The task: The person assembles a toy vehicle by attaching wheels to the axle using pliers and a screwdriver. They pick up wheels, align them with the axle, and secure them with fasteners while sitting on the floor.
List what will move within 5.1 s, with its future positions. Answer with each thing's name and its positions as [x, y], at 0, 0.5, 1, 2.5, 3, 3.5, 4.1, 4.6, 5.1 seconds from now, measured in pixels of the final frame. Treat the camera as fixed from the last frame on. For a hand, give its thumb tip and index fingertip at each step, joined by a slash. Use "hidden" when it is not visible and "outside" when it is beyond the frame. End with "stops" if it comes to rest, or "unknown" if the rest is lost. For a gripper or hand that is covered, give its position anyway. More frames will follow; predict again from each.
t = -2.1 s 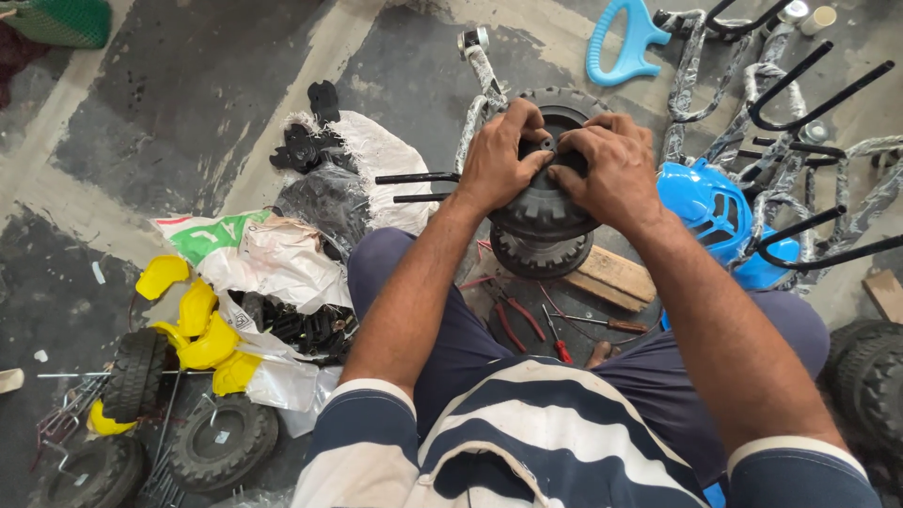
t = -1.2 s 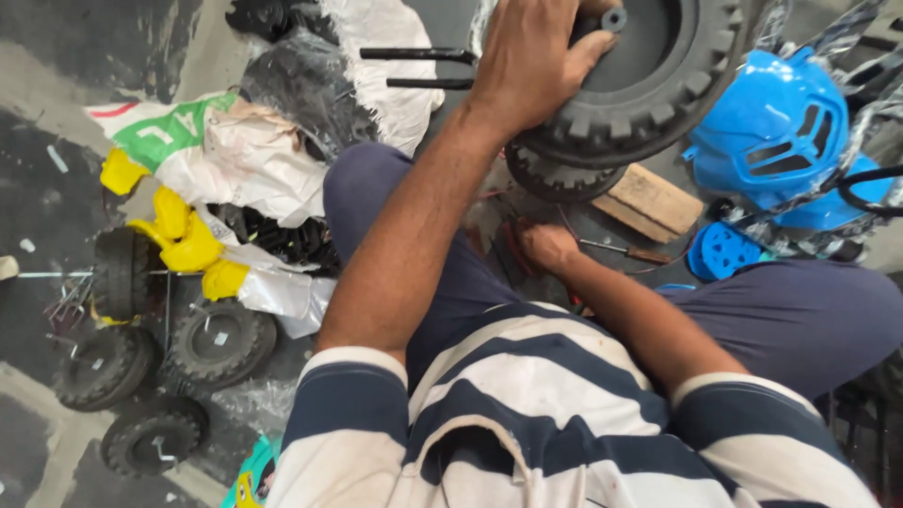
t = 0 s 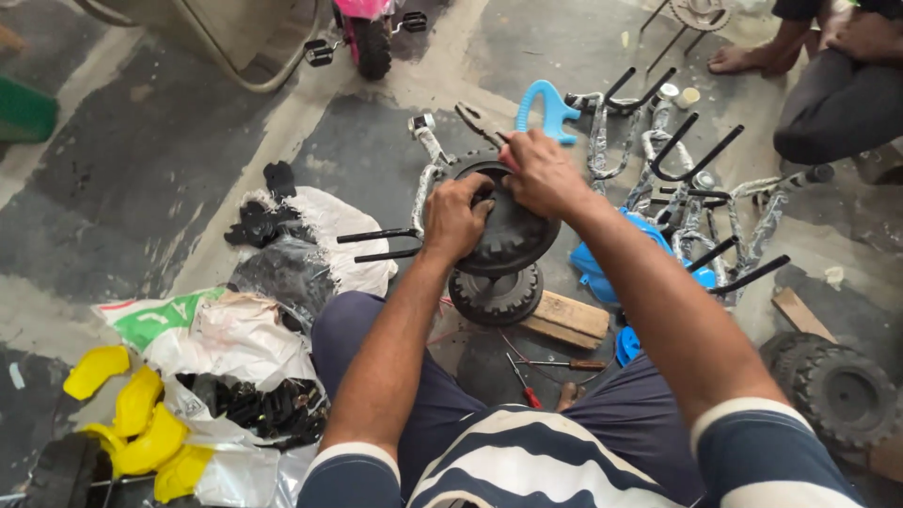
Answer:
red-handled pliers: [490, 135] [491, 146] [488, 150] [492, 153] [495, 154] [496, 154] [496, 163] [503, 157] [511, 159]
left hand: [493, 202]/[490, 184] [484, 203]/[482, 190] [485, 201]/[474, 190] [493, 197]/[489, 183] [494, 198]/[489, 188] [493, 198]/[476, 176] [491, 202]/[488, 184] [499, 195]/[490, 182] [497, 190]/[475, 165]
right hand: [510, 184]/[512, 143] [506, 191]/[510, 157] [503, 195]/[505, 156] [506, 185]/[507, 163] [512, 180]/[512, 163] [507, 185]/[512, 157] [508, 188]/[510, 163] [513, 181]/[517, 157] [530, 179]/[542, 162]

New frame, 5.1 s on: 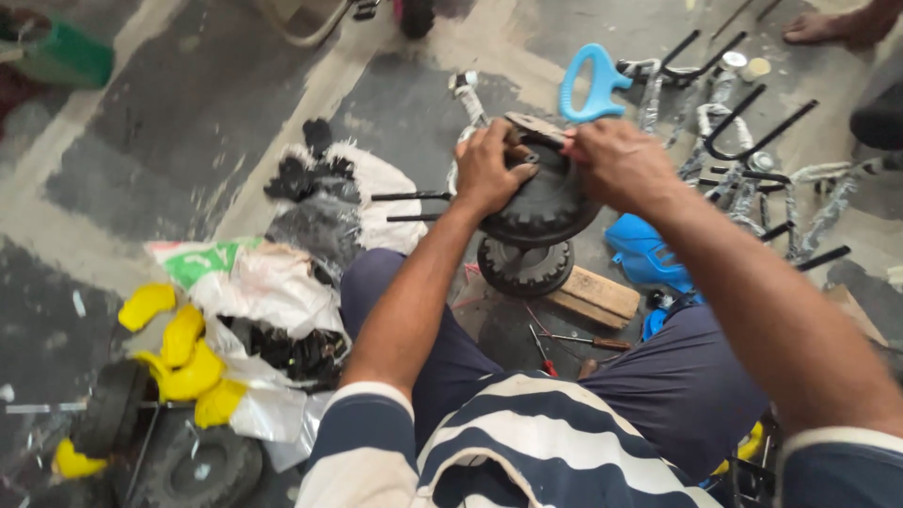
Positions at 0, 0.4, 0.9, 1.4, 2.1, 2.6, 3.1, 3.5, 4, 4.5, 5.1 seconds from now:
red-handled pliers: [553, 135] [570, 155] [573, 151] [620, 81] [635, 98] [595, 111] [589, 148] [595, 117] [588, 114] [593, 111] [537, 111]
left hand: [534, 169]/[513, 140] [531, 166]/[511, 137] [533, 168]/[511, 130] [534, 175]/[512, 124] [538, 175]/[514, 129] [537, 182]/[516, 134] [536, 181]/[515, 134] [507, 171]/[509, 134] [509, 175]/[511, 136] [510, 174]/[513, 138] [529, 168]/[534, 155]
right hand: [571, 159]/[585, 141] [614, 159]/[600, 155] [607, 145]/[602, 138] [628, 107]/[627, 111] [635, 123]/[621, 117] [620, 121]/[619, 121] [627, 134]/[621, 137] [632, 136]/[618, 138] [628, 140]/[620, 140] [628, 143]/[610, 137] [554, 143]/[555, 126]

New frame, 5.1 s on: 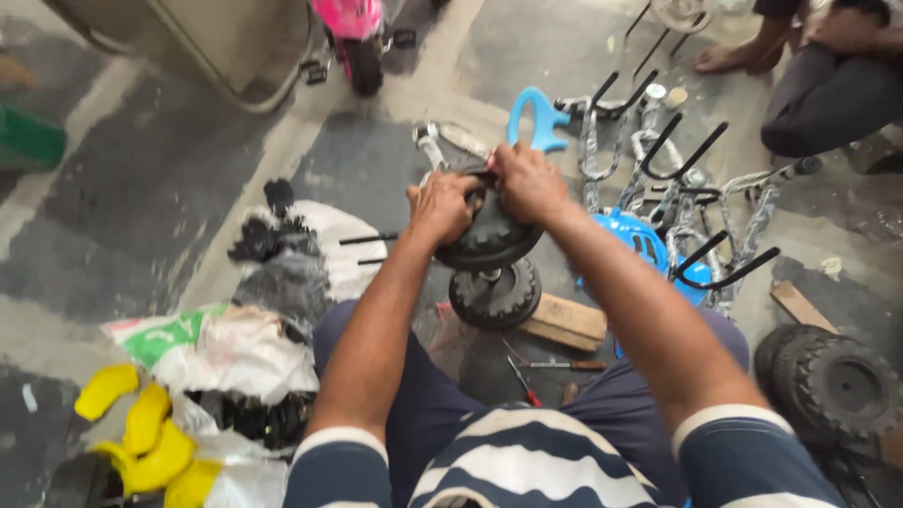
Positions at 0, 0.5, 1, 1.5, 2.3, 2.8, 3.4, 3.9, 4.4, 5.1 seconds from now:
red-handled pliers: [480, 150] [470, 163] [477, 157] [479, 149] [477, 147] [472, 160] [495, 184] [485, 167] [517, 202] [510, 184]
left hand: [479, 202]/[482, 189] [479, 188]/[476, 180] [460, 208]/[438, 167] [460, 207]/[442, 168] [450, 202]/[439, 166] [469, 216]/[464, 209] [473, 194]/[467, 187] [470, 213]/[445, 167] [472, 216]/[448, 166] [474, 219]/[451, 168]
right hand: [499, 176]/[497, 161] [492, 182]/[492, 168] [484, 196]/[496, 159] [479, 205]/[502, 155] [480, 205]/[500, 149] [480, 211]/[494, 158] [483, 213]/[495, 183] [493, 213]/[504, 164] [563, 197]/[519, 188] [554, 201]/[510, 187]

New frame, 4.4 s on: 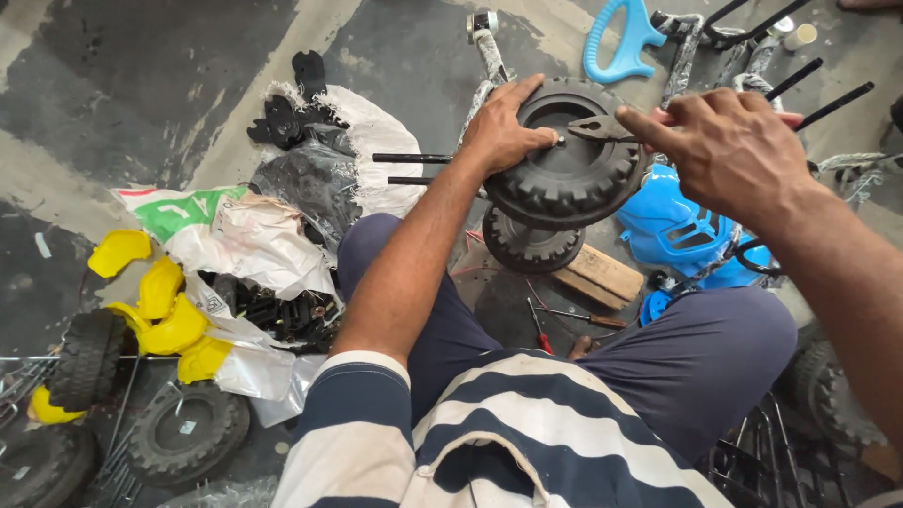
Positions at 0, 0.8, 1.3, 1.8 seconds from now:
red-handled pliers: [621, 131] [621, 107] [577, 116] [540, 124]
black toy wheel on axle frame: [563, 151] [564, 154] [560, 171] [555, 189]

